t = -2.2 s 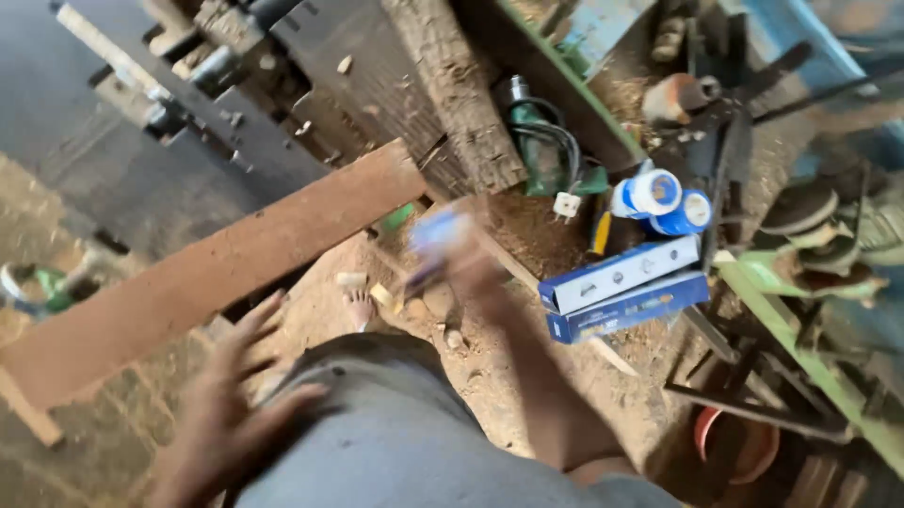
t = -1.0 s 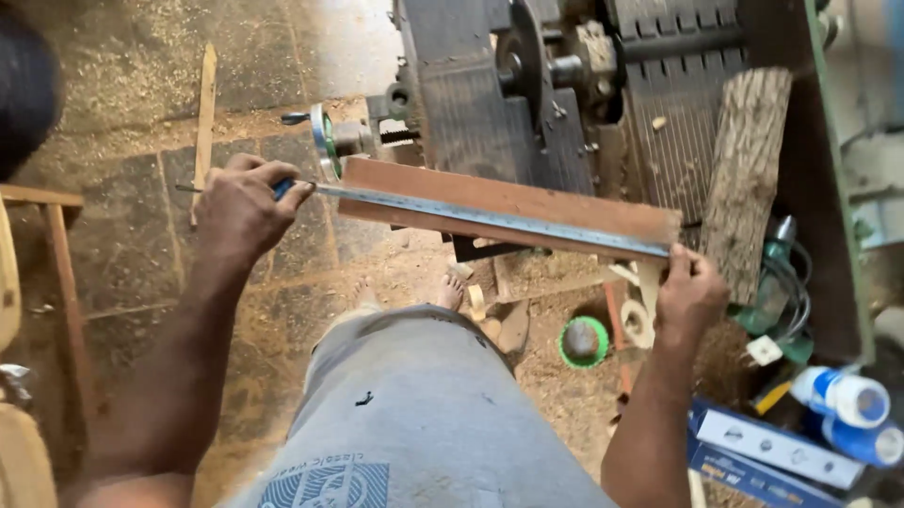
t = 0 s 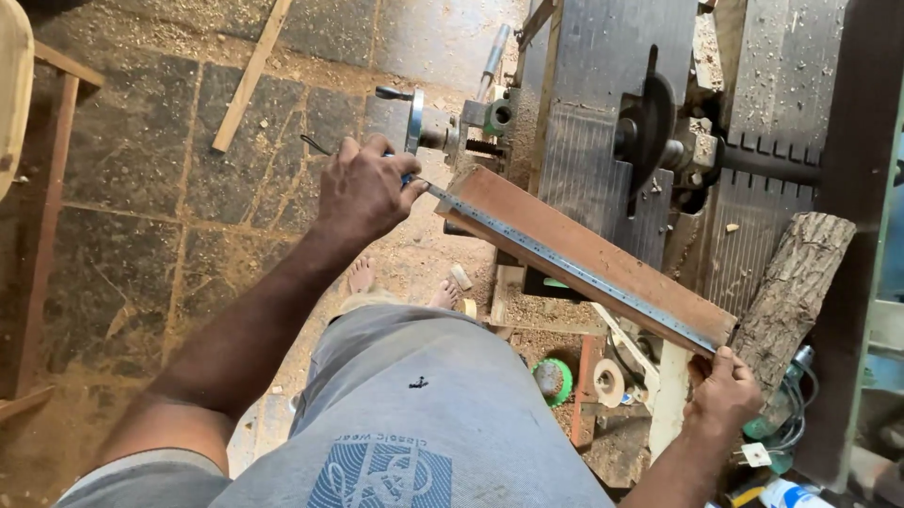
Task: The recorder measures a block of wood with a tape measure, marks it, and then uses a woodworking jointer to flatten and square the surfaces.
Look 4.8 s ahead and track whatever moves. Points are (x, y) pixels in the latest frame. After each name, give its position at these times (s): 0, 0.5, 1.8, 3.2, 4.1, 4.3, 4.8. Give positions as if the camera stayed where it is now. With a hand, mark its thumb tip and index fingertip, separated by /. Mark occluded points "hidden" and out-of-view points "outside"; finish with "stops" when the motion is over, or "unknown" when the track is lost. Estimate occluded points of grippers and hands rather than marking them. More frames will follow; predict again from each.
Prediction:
long reddish wooden block: (585, 260) (585, 260) (541, 272) (504, 230) (493, 226) (493, 225) (501, 226)
tape measure: (398, 179) (391, 260) (375, 332) (766, 263) (723, 246) (724, 244) (733, 234)
left hand: (422, 193)/(412, 176) (422, 268)/(416, 264) (382, 296)/(396, 297) (368, 186)/(361, 187) (368, 195)/(377, 208) (370, 189)/(383, 187) (380, 188)/(384, 173)
right hand: (727, 350)/(717, 351) (673, 334)/(674, 333) (624, 283)/(629, 280) (742, 259)/(744, 248) (712, 233)/(713, 232) stops

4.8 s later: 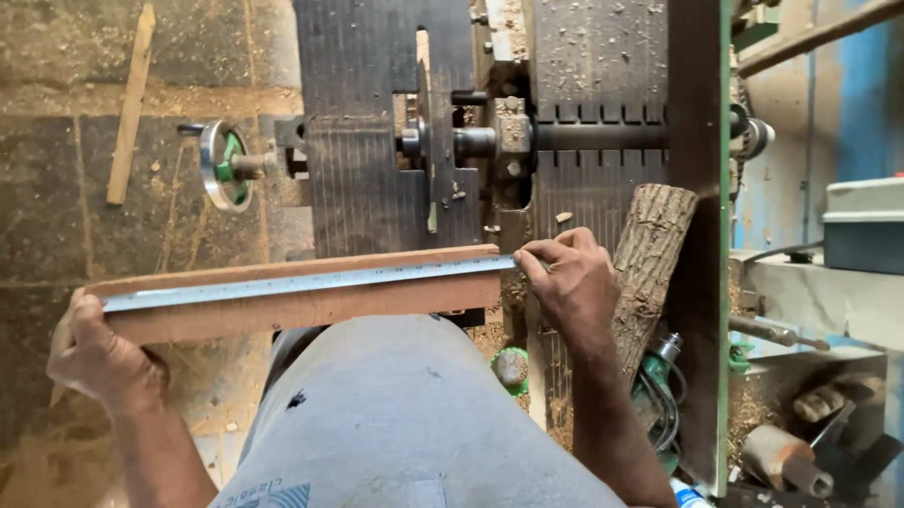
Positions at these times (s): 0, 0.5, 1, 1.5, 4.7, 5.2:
long reddish wooden block: (294, 294) (292, 281) (293, 284) (301, 312) hidden (291, 244)
tape measure: (545, 262) (546, 261) (549, 271) (547, 264) (564, 223) (534, 234)
left hand: (89, 309)/(97, 287) (84, 285)/(93, 265) (91, 292)/(82, 276) (91, 294)/(117, 302) unknown
right hand: (519, 260)/(530, 255) (525, 258)/(532, 257) (527, 268)/(535, 263) (526, 254)/(535, 253) (542, 223)/(540, 226) (516, 231)/(516, 230)

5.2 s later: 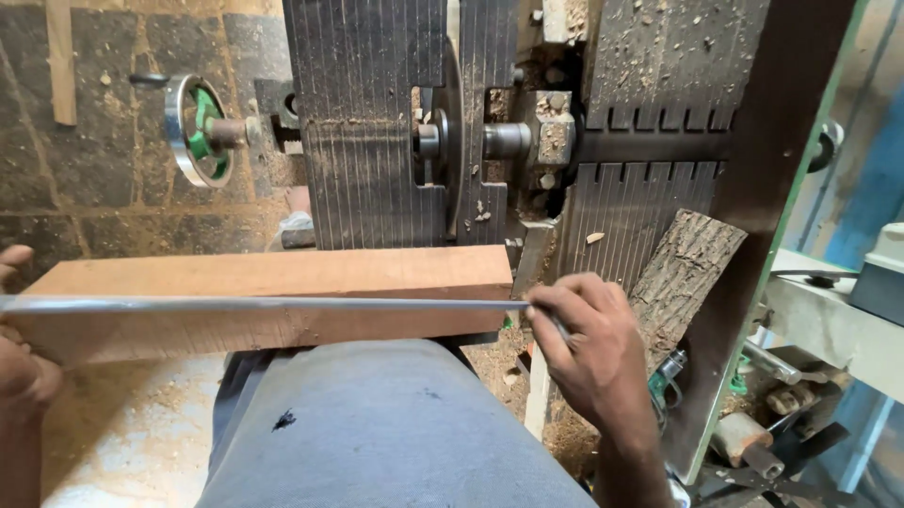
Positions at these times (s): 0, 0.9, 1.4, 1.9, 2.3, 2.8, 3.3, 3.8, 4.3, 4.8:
long reddish wooden block: (266, 305) (289, 309) (295, 301) (308, 343) (371, 422) (371, 422) (371, 422) (371, 422) (371, 422) (355, 334)
tape measure: (555, 319) (512, 348) (513, 337) (508, 339) (460, 355) (504, 320) (595, 283) (583, 264) (541, 288) (678, 268)
left hand: (38, 344)/(34, 263) (67, 274)/(82, 260) (50, 265)/(71, 252) (38, 288)/(4, 226) (151, 333)/(140, 294) (200, 264)/(199, 245) outside outside outside (207, 304)/(135, 175)
right hand: (535, 314)/(534, 307) (476, 338)/(513, 297) (482, 326)/(515, 290) (490, 333)/(510, 309) (433, 382)/(480, 349) (465, 333)/(490, 308) (576, 268)/(587, 260) (570, 260)/(579, 254) (524, 308)/(538, 270) (677, 265)/(702, 267)

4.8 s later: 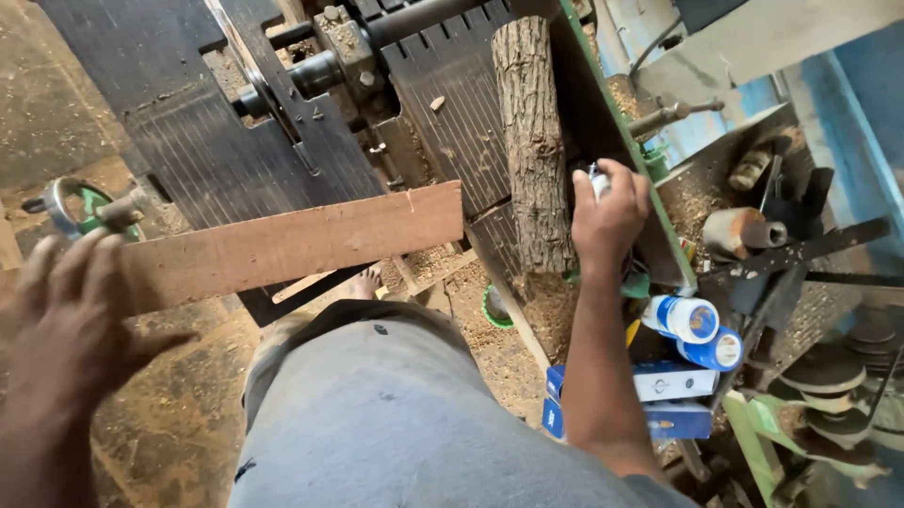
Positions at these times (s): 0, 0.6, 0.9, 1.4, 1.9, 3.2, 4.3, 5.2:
long reddish wooden block: (240, 254) (202, 235) (173, 193) (186, 182) (199, 152) (177, 205) (185, 210) (176, 194)
tape measure: (597, 182) (624, 238) stops
left hand: (196, 339)/(110, 236) (141, 313)/(134, 249) (70, 248)/(72, 231) (50, 308)/(79, 295) (43, 290)/(70, 283) unknown
right hand: (579, 172)/(602, 165) (284, 294)/(257, 236) (285, 229)/(253, 181) (285, 218)/(260, 185) (270, 198)/(255, 165) (269, 216)/(226, 155) (265, 203)/(218, 149) (261, 186)/(211, 129)

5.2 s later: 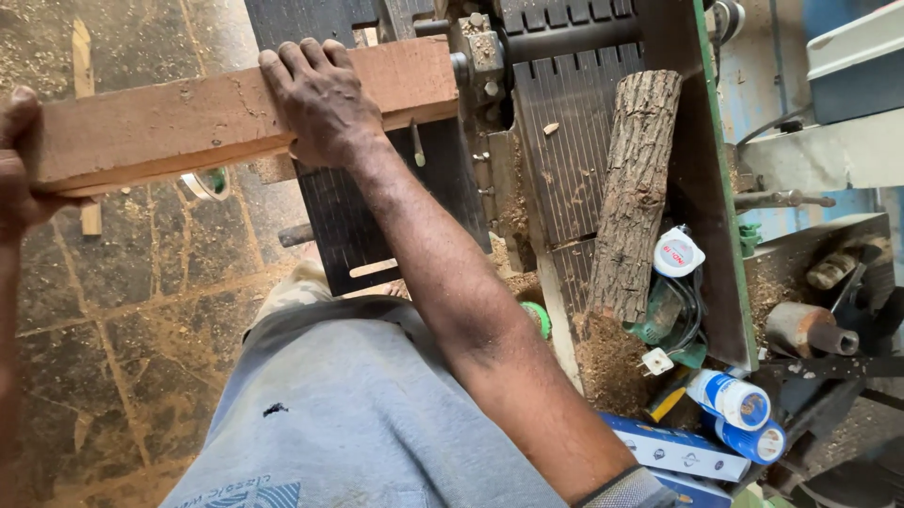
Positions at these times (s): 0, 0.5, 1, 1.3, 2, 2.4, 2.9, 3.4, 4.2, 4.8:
long reddish wooden block: (240, 117) (242, 101) (254, 200) (258, 281) (266, 254) (283, 247) (306, 247) (302, 234) (263, 176) (232, 164)
left hand: (31, 99)/(75, 109) (9, 78)/(49, 82) (16, 211)/(57, 209) (14, 348)/(71, 294) outside/(41, 271) (46, 234)/(107, 242) (87, 248)/(108, 256) (91, 227)/(116, 234) (43, 174)/(78, 186) (36, 176)/(86, 182)
right hand: (309, 125)/(269, 48) (303, 120)/(261, 31) (302, 192)/(278, 144) (316, 312)/(306, 234) (318, 270)/(297, 227) (296, 273)/(324, 194) (304, 252)/(345, 189) (302, 240)/(340, 179) (273, 187)/(307, 125) (260, 163)/(288, 102)

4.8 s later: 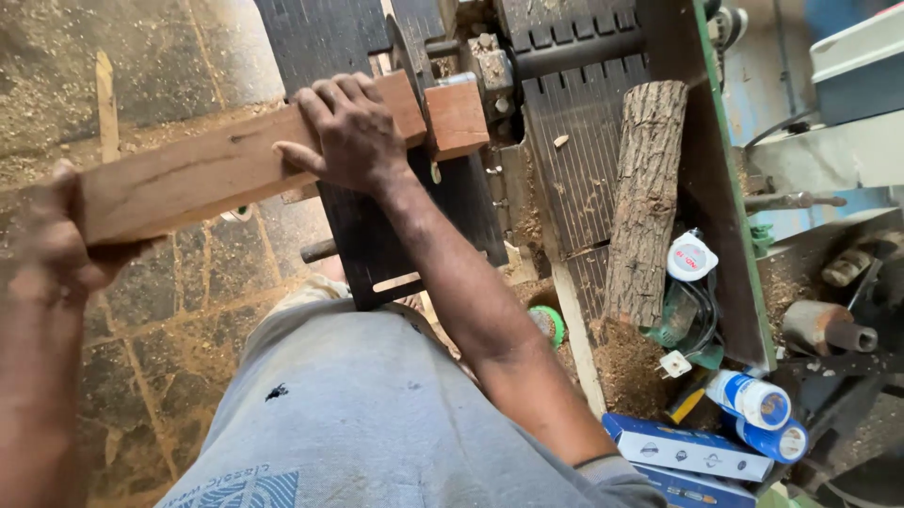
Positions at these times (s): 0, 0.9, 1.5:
long reddish wooden block: (251, 158) (302, 231) (491, 155)
small wooden offcut: (456, 119) (632, 235) (404, 277)
left hand: (67, 161)/(113, 172) (117, 239)/(146, 237) (351, 351)/(345, 290)
right hand: (278, 153)/(308, 95) (639, 268)/(650, 226) (483, 279)/(465, 253)

